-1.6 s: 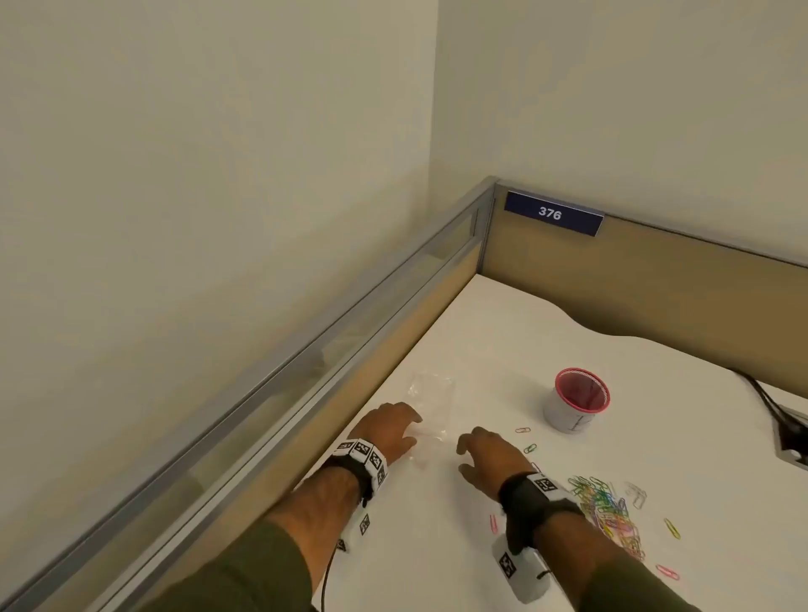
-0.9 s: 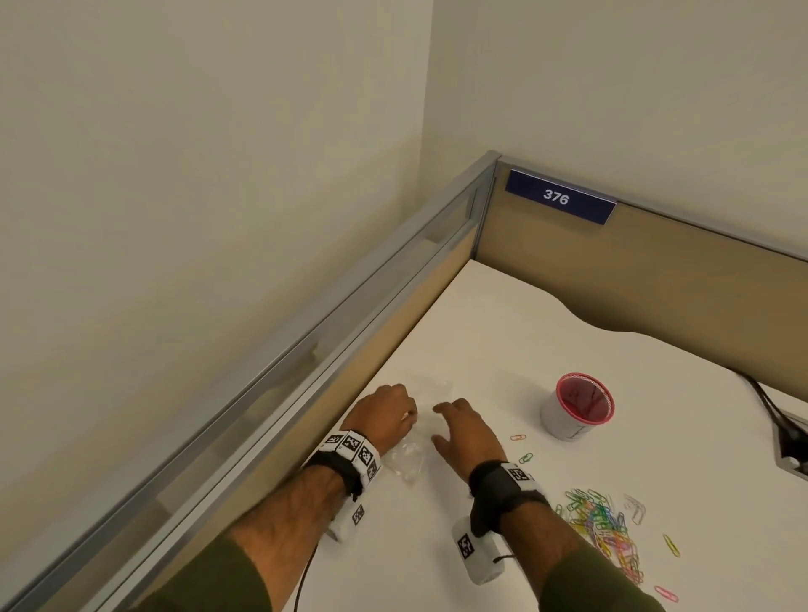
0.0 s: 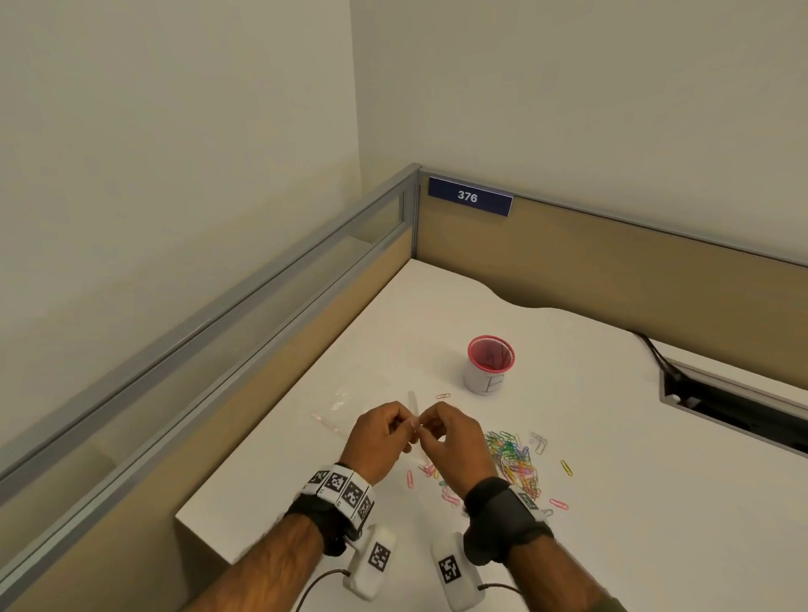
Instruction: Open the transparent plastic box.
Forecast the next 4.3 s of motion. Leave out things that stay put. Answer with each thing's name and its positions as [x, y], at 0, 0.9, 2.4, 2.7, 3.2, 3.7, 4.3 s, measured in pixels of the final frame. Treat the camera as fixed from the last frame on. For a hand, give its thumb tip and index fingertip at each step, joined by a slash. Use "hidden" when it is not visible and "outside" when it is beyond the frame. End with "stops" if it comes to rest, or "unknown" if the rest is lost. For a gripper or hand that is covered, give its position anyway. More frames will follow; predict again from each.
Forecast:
small clear plastic bag: [413, 409] [428, 414] [440, 422] [433, 416] [426, 417] [419, 422] [418, 410]
left hand: [414, 417]/[415, 429] [430, 421]/[428, 438] [437, 444]/[430, 409] [437, 433]/[424, 399] [436, 437]/[426, 402] [438, 433]/[436, 408] [438, 438]/[434, 395]
right hand: [416, 424]/[418, 425] [436, 424]/[439, 433] [454, 417]/[449, 413] [439, 401]/[448, 391] [426, 419]/[433, 424] [422, 419]/[422, 429] [406, 418]/[414, 428]

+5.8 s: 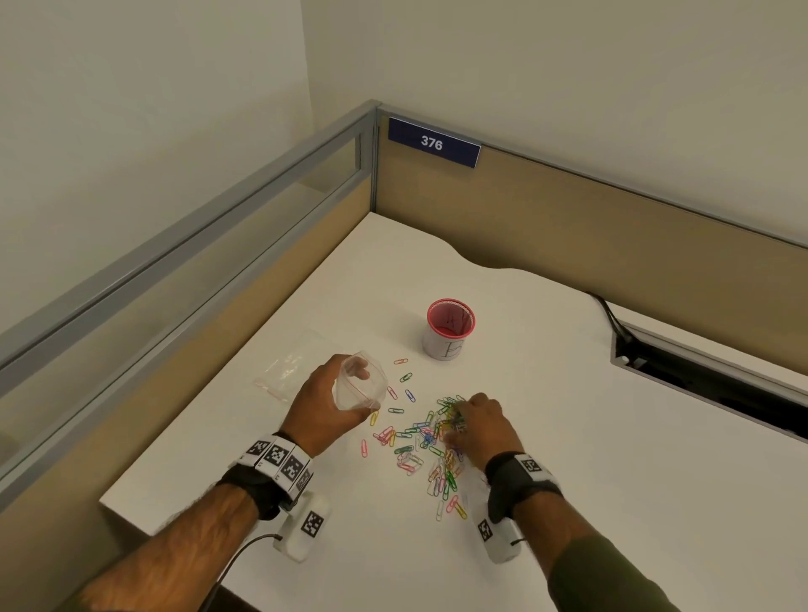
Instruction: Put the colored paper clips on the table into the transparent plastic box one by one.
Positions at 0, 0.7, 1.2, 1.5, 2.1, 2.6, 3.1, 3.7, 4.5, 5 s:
small clear plastic bag: [360, 384] [382, 387] [402, 390] [399, 389] [378, 385] [380, 384] [382, 388] [394, 385] [388, 388] [378, 389]
green paper clip: hidden [475, 400] [420, 366] hidden hidden hidden hidden hidden hidden hidden
left hand: [379, 408]/[365, 370] [398, 412]/[382, 376] [421, 411]/[409, 372] [413, 412]/[402, 378] [391, 405]/[385, 371] [396, 403]/[383, 376] [397, 407]/[384, 378] [408, 405]/[396, 376] [405, 406]/[392, 378] [395, 408]/[382, 380]
right hand: [448, 429]/[456, 412] [479, 393]/[475, 390] [417, 368]/[413, 362] [452, 356]/[443, 349] [473, 449]/[481, 441] [470, 448]/[468, 450] [455, 440]/[458, 424] [475, 405]/[469, 405] [492, 399]/[483, 394] [454, 455]/[470, 447]

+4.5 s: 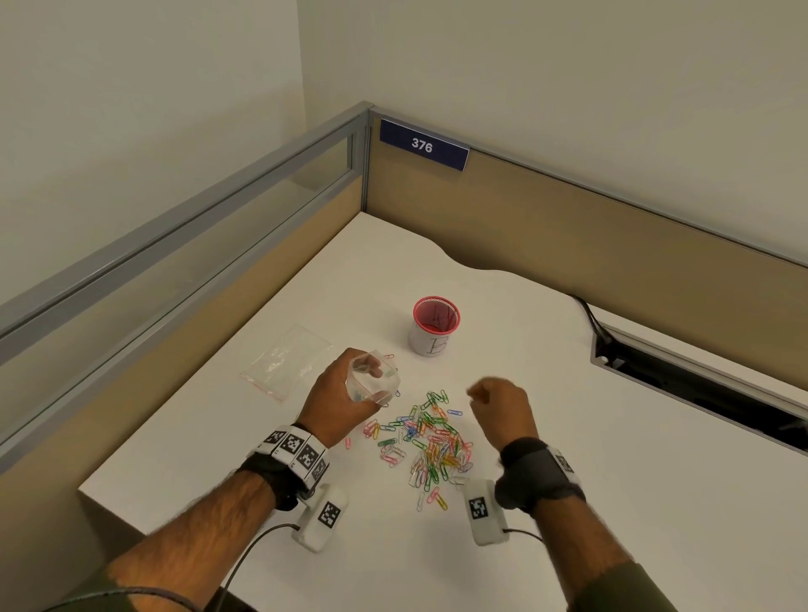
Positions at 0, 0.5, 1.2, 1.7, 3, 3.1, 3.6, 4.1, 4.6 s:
green paper clip: hidden hidden hidden hidden hidden hidden hidden [438, 372] [395, 361]
left hand: [389, 397]/[376, 369] [379, 399]/[367, 370] [386, 397]/[374, 369] [399, 398]/[390, 372] [384, 402]/[370, 374] [388, 404]/[374, 377] [390, 403]/[376, 375] [396, 398]/[384, 370] [404, 395]/[392, 364]
right hand: [474, 392]/[465, 388] [436, 448]/[452, 440] [456, 431]/[446, 435] [424, 352]/[418, 346] [434, 497]/[452, 463] [443, 465]/[451, 453] [445, 441]/[442, 444] [439, 380]/[437, 374] [393, 361]/[389, 358]

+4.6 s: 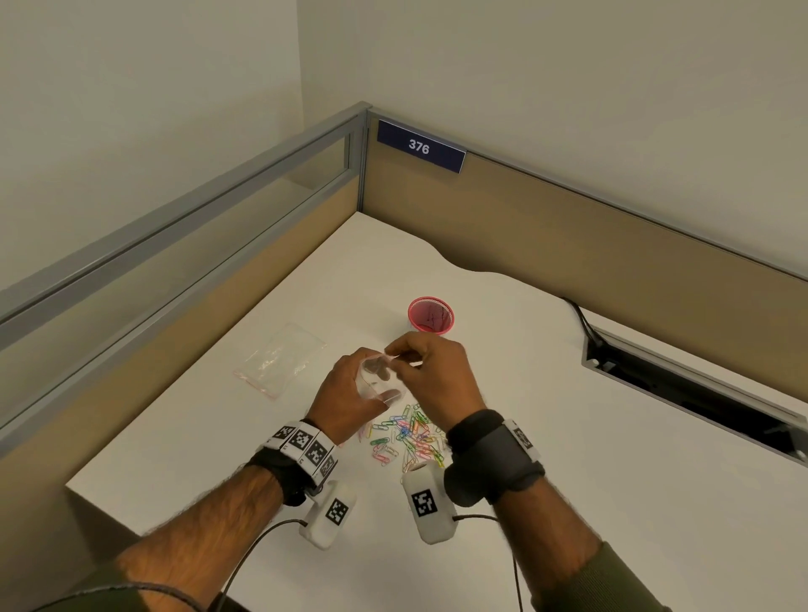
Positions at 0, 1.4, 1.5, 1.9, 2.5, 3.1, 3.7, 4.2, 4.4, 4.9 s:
small clear plastic bag: [377, 379] [351, 380] [352, 381] [367, 382] [383, 380] [348, 385] [351, 384] [353, 379] [356, 378] [368, 379]
white paper clip: hidden hidden hidden [432, 388] [394, 357] hidden hidden hidden hidden hidden
left hand: [398, 394]/[386, 363] [369, 396]/[357, 368] [369, 397]/[357, 369] [384, 398]/[373, 371] [403, 395]/[393, 368] [365, 401]/[354, 375] [368, 399]/[357, 373] [369, 395]/[357, 369] [372, 394]/[360, 368] [384, 395]/[373, 370]
right hand: [388, 359]/[384, 356] [418, 431]/[422, 432] [431, 425]/[431, 429] [436, 386]/[432, 380] [404, 355]/[393, 351] [446, 435]/[439, 433] [431, 445]/[431, 445] [396, 446]/[398, 424] [404, 433]/[407, 431] [441, 395]/[438, 391]

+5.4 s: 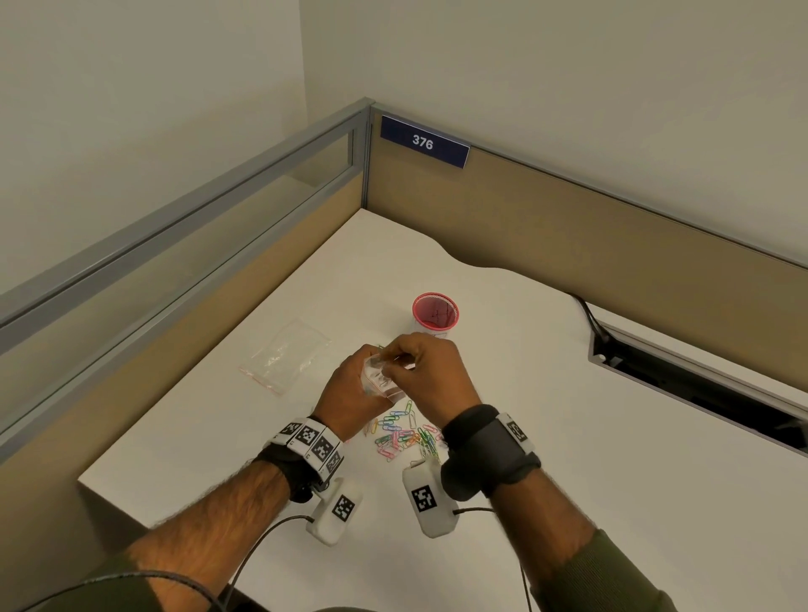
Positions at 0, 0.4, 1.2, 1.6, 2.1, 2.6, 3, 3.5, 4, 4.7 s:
small clear plastic bag: [379, 379] [369, 379] [283, 355] [288, 351] [300, 352] [332, 372] [338, 378] [345, 370] [365, 374] [364, 377]
pile of colored paper clips: [404, 435] [404, 435] [404, 435] [404, 435] [372, 417] [399, 436] stops
left hand: [403, 392]/[392, 366] [387, 395]/[375, 368] [304, 369]/[290, 347] [306, 363]/[292, 343] [318, 366]/[304, 344] [350, 385]/[336, 363] [357, 392]/[345, 369] [364, 385]/[350, 361] [382, 390]/[370, 365] [382, 391]/[370, 369]
right hand: [384, 363]/[380, 359] [428, 377]/[420, 375] [369, 384]/[348, 354] [392, 386]/[378, 377] [398, 416]/[387, 401] [424, 455]/[432, 441] [399, 460]/[404, 414] [431, 423]/[423, 424] [407, 346]/[400, 342] [451, 385]/[442, 378]

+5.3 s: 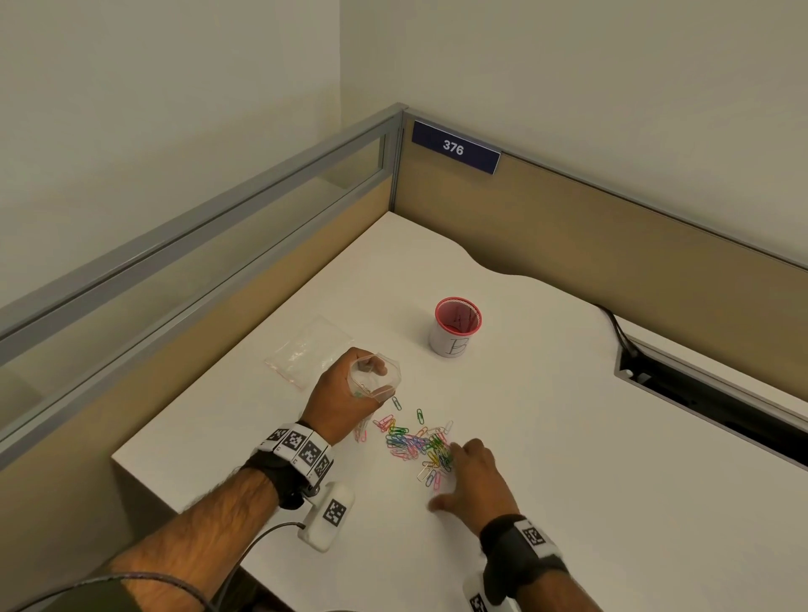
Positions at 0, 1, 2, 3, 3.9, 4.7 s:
small clear plastic bag: [374, 377] [373, 371] [392, 371] [371, 360] [386, 364] [391, 371]
left hand: [391, 392]/[379, 369] [387, 386]/[376, 364] [415, 386]/[407, 365] [388, 375]/[375, 352] [401, 379]/[389, 356] [410, 385]/[399, 362]
right hand: [428, 503]/[447, 461] [454, 435]/[450, 437] [405, 354]/[396, 354] [418, 441]/[428, 415] [419, 447]/[418, 436] [420, 357]/[409, 355]

